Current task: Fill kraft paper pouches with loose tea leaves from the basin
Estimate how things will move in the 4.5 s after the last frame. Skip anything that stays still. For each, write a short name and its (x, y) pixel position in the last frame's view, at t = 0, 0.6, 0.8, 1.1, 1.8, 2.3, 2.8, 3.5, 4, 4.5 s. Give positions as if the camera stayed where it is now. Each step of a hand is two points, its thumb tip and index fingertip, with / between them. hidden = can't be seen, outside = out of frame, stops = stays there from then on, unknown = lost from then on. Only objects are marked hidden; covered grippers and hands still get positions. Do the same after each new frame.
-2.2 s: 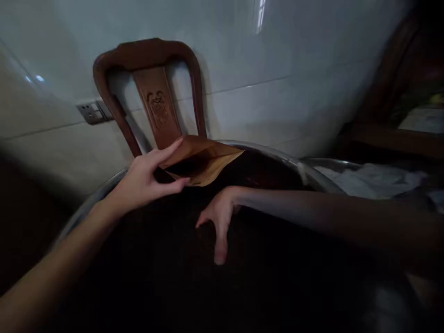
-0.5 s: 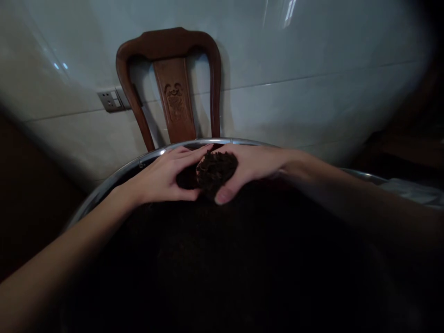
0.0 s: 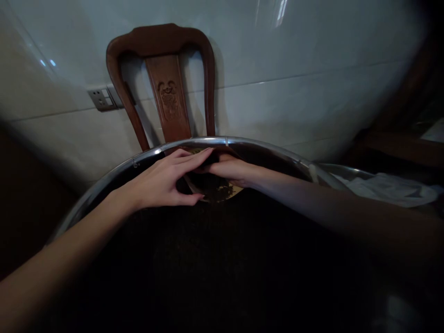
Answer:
kraft paper pouch: (212, 183) (204, 178) (203, 181) (208, 182) (209, 180) (208, 179) (206, 176) (208, 164) stops
left hand: (202, 199)/(216, 150) (200, 191)/(212, 142) (199, 192)/(212, 144) (199, 194)/(213, 147) (199, 193)/(212, 144) (198, 193)/(211, 145) (197, 185)/(207, 141) (194, 178)/(201, 136) stops
right hand: (195, 171)/(192, 159) (196, 162)/(195, 166) (192, 167)/(202, 181) (195, 174)/(191, 176) (196, 167)/(191, 170) (195, 168)/(194, 175) (192, 169)/(194, 175) (166, 278)/(162, 243) (206, 316)/(182, 270) unknown

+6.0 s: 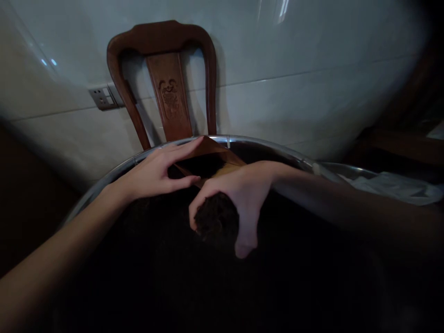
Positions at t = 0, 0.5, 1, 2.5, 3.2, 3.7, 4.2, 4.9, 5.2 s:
kraft paper pouch: (207, 160) (195, 160) (207, 170) (205, 171) (206, 173) (206, 171) (205, 173) (205, 172) (203, 175)
handful of dark tea leaves: (216, 218) (217, 175) (207, 169) hidden hidden hidden hidden hidden hidden
left hand: (199, 183)/(208, 138) (198, 192)/(209, 141) (194, 188)/(210, 140) (195, 187)/(208, 140) (195, 187)/(208, 141) (195, 187)/(210, 141) (194, 186)/(206, 140) stops
right hand: (254, 257)/(200, 240) (227, 210)/(196, 185) (198, 187)/(189, 165) (196, 172)/(200, 181) (195, 171)/(198, 177) (199, 180)/(196, 182) (198, 171)/(195, 172) (202, 176)/(195, 173) (197, 177)/(196, 179)

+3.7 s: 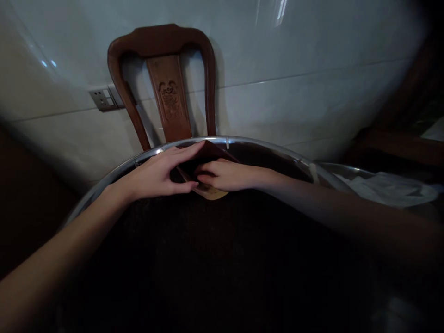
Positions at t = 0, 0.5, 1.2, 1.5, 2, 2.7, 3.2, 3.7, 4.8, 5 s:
kraft paper pouch: (206, 171) (205, 173) (205, 172) (203, 175) (207, 169) (204, 168) (204, 170) (204, 168) (193, 152) (197, 169)
handful of dark tea leaves: hidden hidden hidden hidden hidden hidden hidden (176, 252) (207, 199) (210, 168)
left hand: (195, 187)/(209, 142) (194, 186)/(206, 141) (195, 186)/(207, 142) (192, 183)/(202, 140) (192, 179)/(197, 134) (190, 177)/(194, 135) (191, 177)/(194, 135) (193, 178)/(196, 134) (192, 180)/(199, 137) (194, 182)/(202, 142)
right hand: (199, 180)/(196, 183) (197, 172)/(195, 172) (202, 176)/(195, 173) (197, 177)/(196, 179) (151, 262)/(161, 250) (130, 257)/(142, 226) (194, 310)/(170, 259) (185, 287)/(170, 253) (230, 248)/(181, 217) (221, 201)/(188, 180)

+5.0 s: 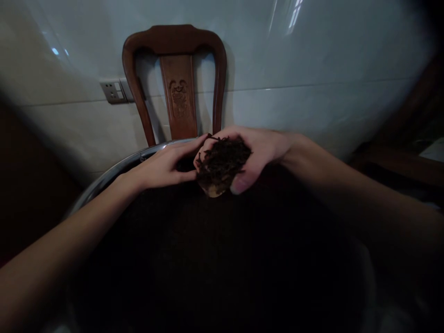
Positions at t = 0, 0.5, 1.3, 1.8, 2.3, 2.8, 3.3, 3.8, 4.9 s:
handful of dark tea leaves: (223, 163) (200, 166) hidden hidden hidden hidden hidden hidden hidden
right hand: (232, 194)/(199, 173) (201, 180)/(197, 164) (201, 179)/(215, 191) (207, 178)/(206, 178) (199, 181)/(208, 190) (205, 174)/(210, 175) (196, 173)/(207, 184) (196, 172)/(205, 184) (206, 179)/(203, 176)

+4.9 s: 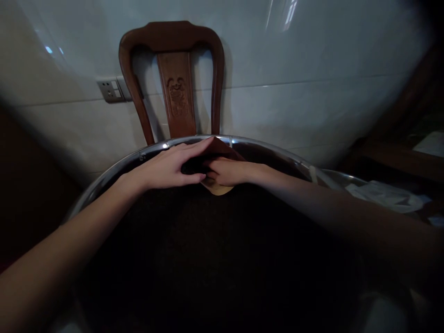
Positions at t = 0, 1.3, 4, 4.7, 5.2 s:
kraft paper pouch: (212, 166) (217, 166) (215, 167) (216, 166) (213, 155)
handful of dark tea leaves: hidden hidden hidden (192, 254) (202, 221)
right hand: (206, 177)/(203, 174) (154, 299)/(149, 264) (228, 305)/(197, 296) (222, 286)/(195, 276) (230, 259)/(192, 243)

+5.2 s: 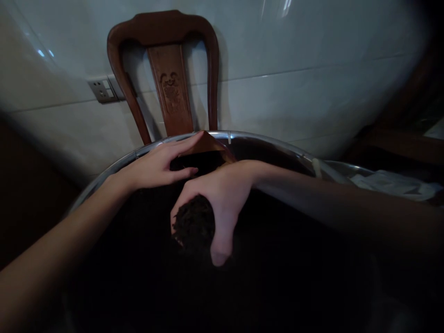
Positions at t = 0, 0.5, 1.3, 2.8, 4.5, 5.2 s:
kraft paper pouch: (207, 153) (189, 157) (205, 167) (208, 165) (213, 172) (209, 168)
handful of dark tea leaves: (194, 225) (209, 172) (199, 164) hidden hidden hidden
left hand: (198, 173)/(207, 132) (195, 177)/(209, 135) (194, 175)/(209, 133) (194, 176)/(207, 134) (197, 180)/(221, 143) (201, 177)/(215, 139)
right hand: (224, 266)/(184, 249) (222, 210)/(190, 190) (202, 176)/(190, 153) (195, 175)/(204, 186) unknown

